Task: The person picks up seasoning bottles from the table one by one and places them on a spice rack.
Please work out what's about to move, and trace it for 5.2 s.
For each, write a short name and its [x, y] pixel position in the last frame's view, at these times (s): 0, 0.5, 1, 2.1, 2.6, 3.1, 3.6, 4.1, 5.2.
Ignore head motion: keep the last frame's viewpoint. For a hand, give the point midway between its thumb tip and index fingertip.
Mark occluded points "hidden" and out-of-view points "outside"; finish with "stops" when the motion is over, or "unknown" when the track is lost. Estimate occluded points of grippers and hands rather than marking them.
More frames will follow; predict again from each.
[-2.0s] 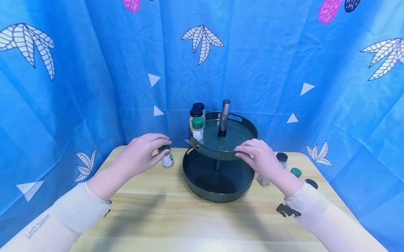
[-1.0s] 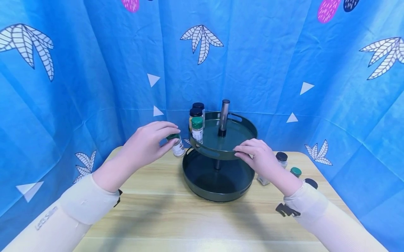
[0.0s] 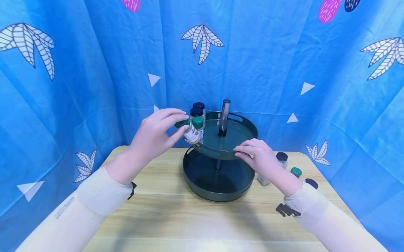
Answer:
green-capped seasoning bottle with white label: [190, 133] [198, 131] [203, 133] [204, 138] [205, 139] [206, 138] stops
left hand: [185, 124] [191, 121] [198, 123] [205, 128] [207, 128] [208, 129] [208, 129] [207, 129] [202, 135]

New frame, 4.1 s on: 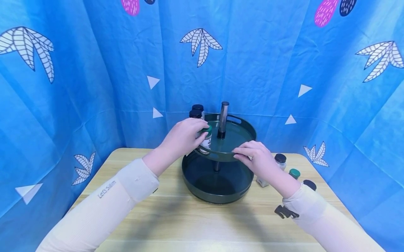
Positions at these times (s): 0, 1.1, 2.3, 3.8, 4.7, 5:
left hand: [206, 131] [201, 137] [194, 151] [190, 172] [190, 181] [190, 182]

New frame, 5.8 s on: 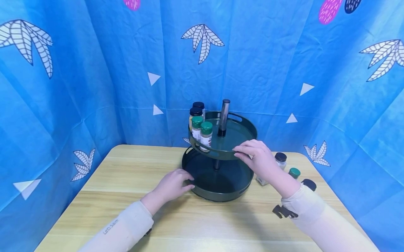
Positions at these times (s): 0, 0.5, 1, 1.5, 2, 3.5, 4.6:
right hand: [232, 154] [232, 154] [232, 153] [232, 153] [232, 152] [240, 154] [253, 165]

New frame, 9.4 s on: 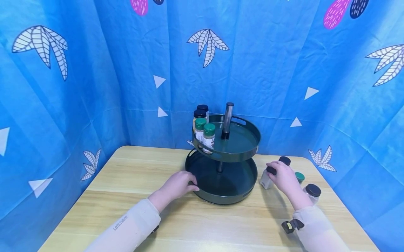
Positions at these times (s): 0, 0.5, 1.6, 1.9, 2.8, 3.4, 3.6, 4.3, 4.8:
square clear seasoning jar with black lid: [268, 178] [269, 179] [270, 185] [269, 184] [260, 178] [251, 177] [247, 177] [238, 177] [231, 178]
right hand: [266, 169] [266, 171] [266, 177] [266, 174] [259, 169] [250, 169] [247, 169] [238, 171] [230, 172]

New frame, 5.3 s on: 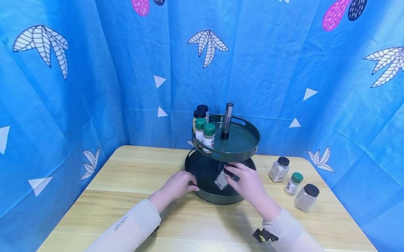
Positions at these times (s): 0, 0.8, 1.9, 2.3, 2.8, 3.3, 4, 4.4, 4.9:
square clear seasoning jar with black lid: [223, 179] [214, 181] [208, 183] stops
right hand: [223, 172] [212, 174] [204, 178] [201, 178] [200, 178] [200, 178] [206, 180] [212, 181] [222, 180]

